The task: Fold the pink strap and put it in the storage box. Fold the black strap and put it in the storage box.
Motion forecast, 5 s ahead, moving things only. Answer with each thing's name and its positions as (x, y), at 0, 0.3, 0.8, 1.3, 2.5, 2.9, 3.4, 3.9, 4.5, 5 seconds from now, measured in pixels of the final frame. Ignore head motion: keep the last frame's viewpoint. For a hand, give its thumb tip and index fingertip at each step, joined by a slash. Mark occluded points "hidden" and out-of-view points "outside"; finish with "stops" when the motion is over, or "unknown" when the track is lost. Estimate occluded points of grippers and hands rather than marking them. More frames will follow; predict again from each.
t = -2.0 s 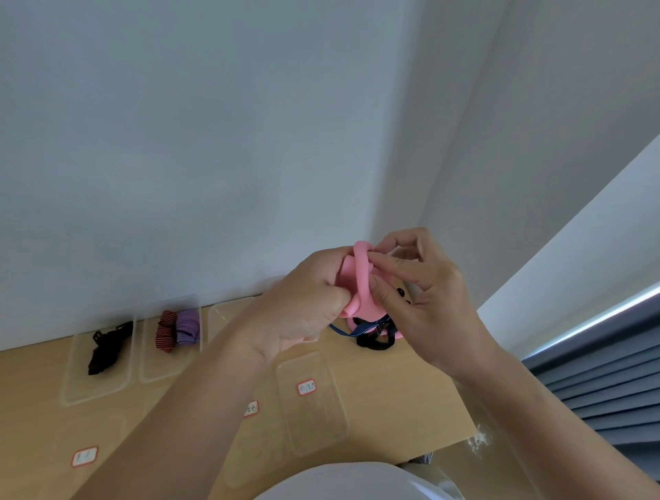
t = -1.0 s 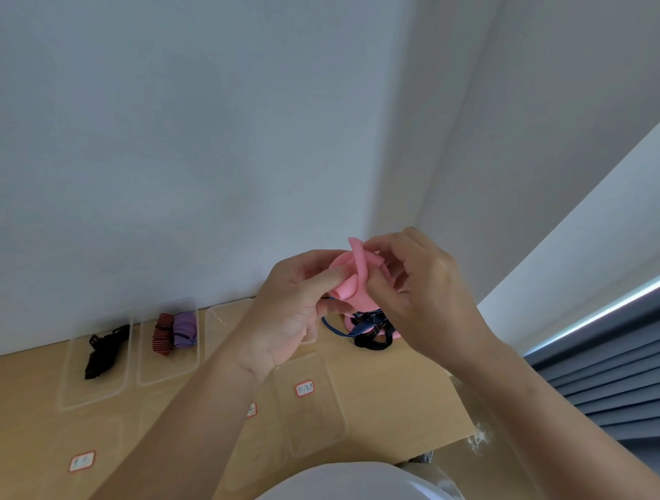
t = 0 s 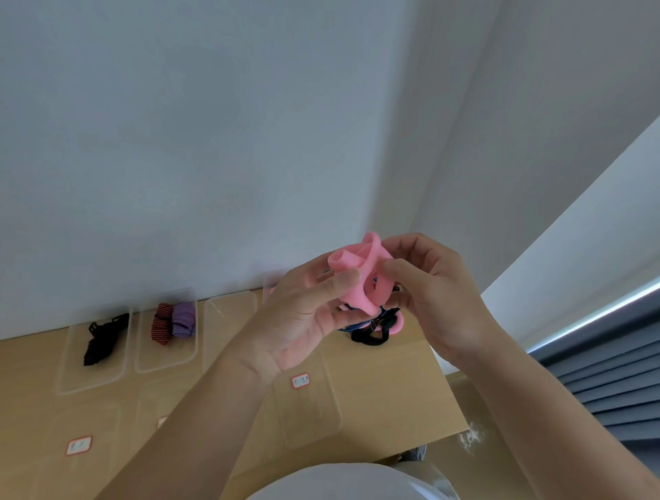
folded pink strap: (362, 273) (353, 289) (327, 319) (240, 332) hidden (237, 316) stops
black strap with hooks: (375, 328) (375, 328) (375, 328) (375, 328) (375, 328) (375, 328) (375, 328) (421, 300) (422, 301) (454, 280)
left hand: (361, 273)/(373, 252) (348, 290)/(359, 273) (328, 316)/(322, 302) (241, 330)/(235, 319) (250, 310)/(247, 294) (303, 297)/(301, 291) (354, 309)/(352, 320) (359, 340)/(355, 347) (368, 335)/(361, 331) (381, 302)/(397, 310)
right hand: (385, 269)/(375, 258) (375, 277)/(366, 277) (340, 301)/(332, 298) (268, 334)/(270, 325) (274, 315)/(279, 312) (355, 289)/(358, 283) (415, 299)/(405, 300) (399, 313)/(400, 318) (385, 326)/(387, 313) (397, 313)/(387, 305)

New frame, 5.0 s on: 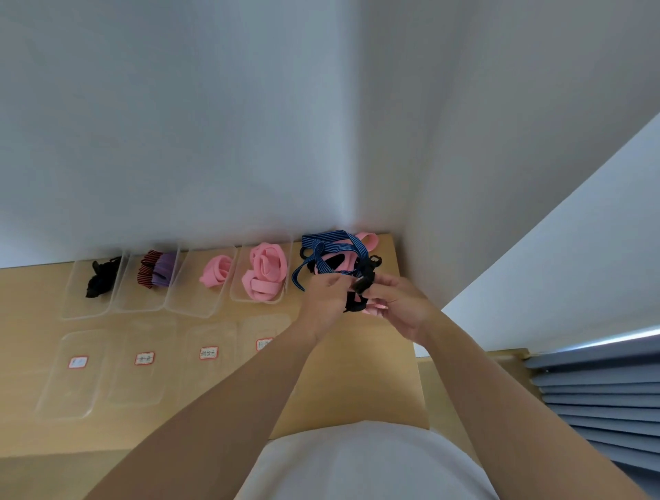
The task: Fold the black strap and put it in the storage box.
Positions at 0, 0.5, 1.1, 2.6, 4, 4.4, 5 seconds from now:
black strap with hooks: (360, 285) (349, 250) (355, 234) (331, 249) (262, 292) (257, 263) (193, 212)
left hand: (347, 280)/(362, 291) (350, 212)/(359, 233) (337, 187)/(366, 213) (319, 275)/(340, 274) (214, 251)/(215, 282) (213, 213)/(210, 253) (84, 154)/(110, 173)
right hand: (362, 295)/(352, 285) (355, 249)/(340, 239) (350, 218)/(338, 207) (360, 211)/(351, 215) (256, 266)/(241, 303) (241, 292)/(216, 342) (154, 252)/(152, 311)

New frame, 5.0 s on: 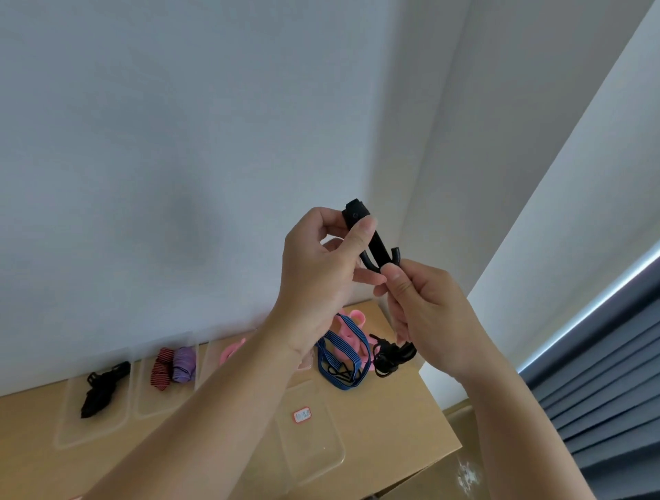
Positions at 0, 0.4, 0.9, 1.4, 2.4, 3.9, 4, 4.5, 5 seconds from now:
black strap with hooks: (378, 250) (351, 239) (396, 269) (372, 248) (362, 259) (354, 236) (351, 231) (358, 258) (392, 243)
left hand: (366, 220)/(357, 231) (337, 224)/(334, 201) (377, 256)/(362, 238) (360, 256)/(337, 248) (343, 234)/(341, 221) (354, 244)/(363, 236) (352, 240)/(361, 232) (360, 259)/(371, 259) (373, 252)/(394, 239)
right hand: (388, 263)/(380, 298) (366, 257)/(360, 287) (407, 229)/(390, 265) (368, 240)/(366, 266) (330, 286)/(337, 242) (368, 225)/(350, 258) (368, 219)/(350, 258) (359, 255)/(368, 262) (374, 179)/(394, 228)

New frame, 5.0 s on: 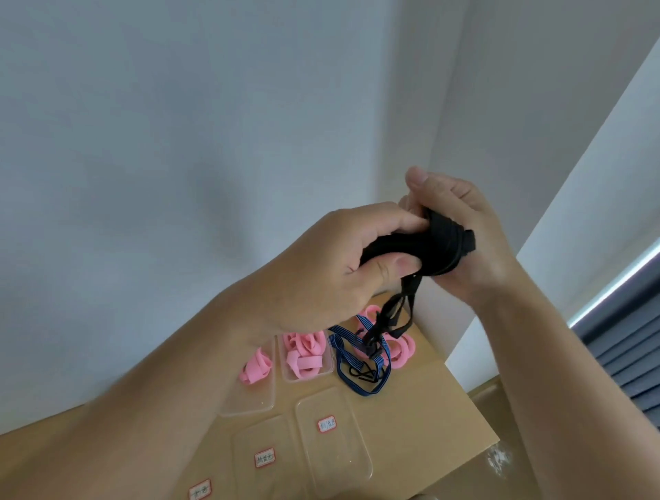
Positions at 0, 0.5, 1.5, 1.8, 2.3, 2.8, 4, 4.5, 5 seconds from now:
black strap with hooks: (428, 245) (417, 216) (425, 270) (426, 258) (412, 246) (376, 275) (373, 231) (351, 256) (359, 284)
left hand: (407, 257)/(430, 240) (397, 226)/(410, 195) (394, 274)/(412, 255) (390, 270)/(403, 242) (379, 251)/(396, 227) (356, 270)/(378, 250) (351, 250)/(324, 233) (315, 262)/(319, 246) (323, 281)/(342, 269)
right hand: (400, 169)/(428, 226) (397, 229)/(383, 251) (412, 234)/(415, 232) (438, 222)/(416, 233) (382, 263)/(386, 283) (368, 303)/(380, 325) (357, 258)/(354, 302) (356, 295)/(390, 306) (369, 269)/(375, 261)

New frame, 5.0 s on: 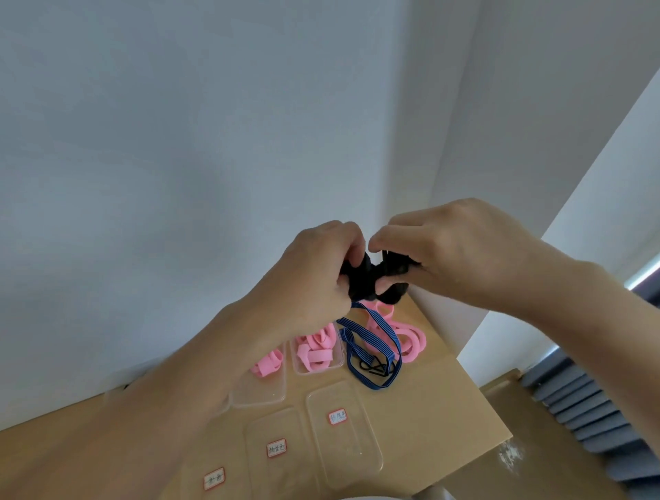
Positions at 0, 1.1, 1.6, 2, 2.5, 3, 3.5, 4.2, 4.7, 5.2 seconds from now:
black strap with hooks: (371, 278) (347, 239) (349, 313) (323, 234) (345, 274) (327, 264) (351, 273) (347, 259) (369, 268) (365, 260)
left hand: (335, 275)/(354, 263) (330, 264)/(310, 245) (328, 331)/(279, 301) (307, 257)/(261, 249) (308, 296)/(305, 290) (315, 278)/(292, 275) (322, 287)/(320, 277) (341, 287)/(302, 276) (364, 300)/(307, 283) (341, 287)/(320, 275)
right hand: (381, 263)/(387, 255) (376, 246)/(360, 260) (398, 194)/(395, 195) (354, 254)/(370, 270) (364, 311)/(376, 298) (355, 311)/(348, 309) (346, 302)/(360, 324) (364, 306)/(394, 235) (363, 299)/(358, 235) (361, 293)/(363, 225)

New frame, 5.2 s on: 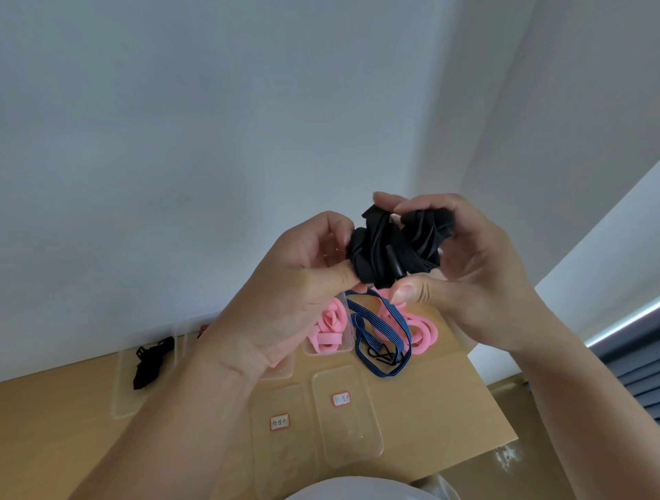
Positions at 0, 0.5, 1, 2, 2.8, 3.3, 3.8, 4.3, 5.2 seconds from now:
black strap with hooks: (397, 244) (378, 267) (367, 308) (220, 419) (131, 382) (134, 385) (133, 382) (132, 386) (117, 371)
left hand: (367, 271)/(347, 256) (346, 264)/(347, 236) (355, 335)/(336, 281) (207, 442)/(191, 409) (123, 391)/(130, 367) (129, 394)/(138, 380) (131, 389)/(138, 378) (136, 366)/(150, 356) (190, 347)/(191, 318)
right hand: (392, 278)/(398, 207) (366, 301)/(393, 243) (354, 345)/(386, 288) (224, 462)/(221, 384) (157, 388)/(161, 373) (173, 384)/(172, 383) (165, 382)/(163, 384) (163, 389)/(163, 384) (213, 346)/(230, 318)

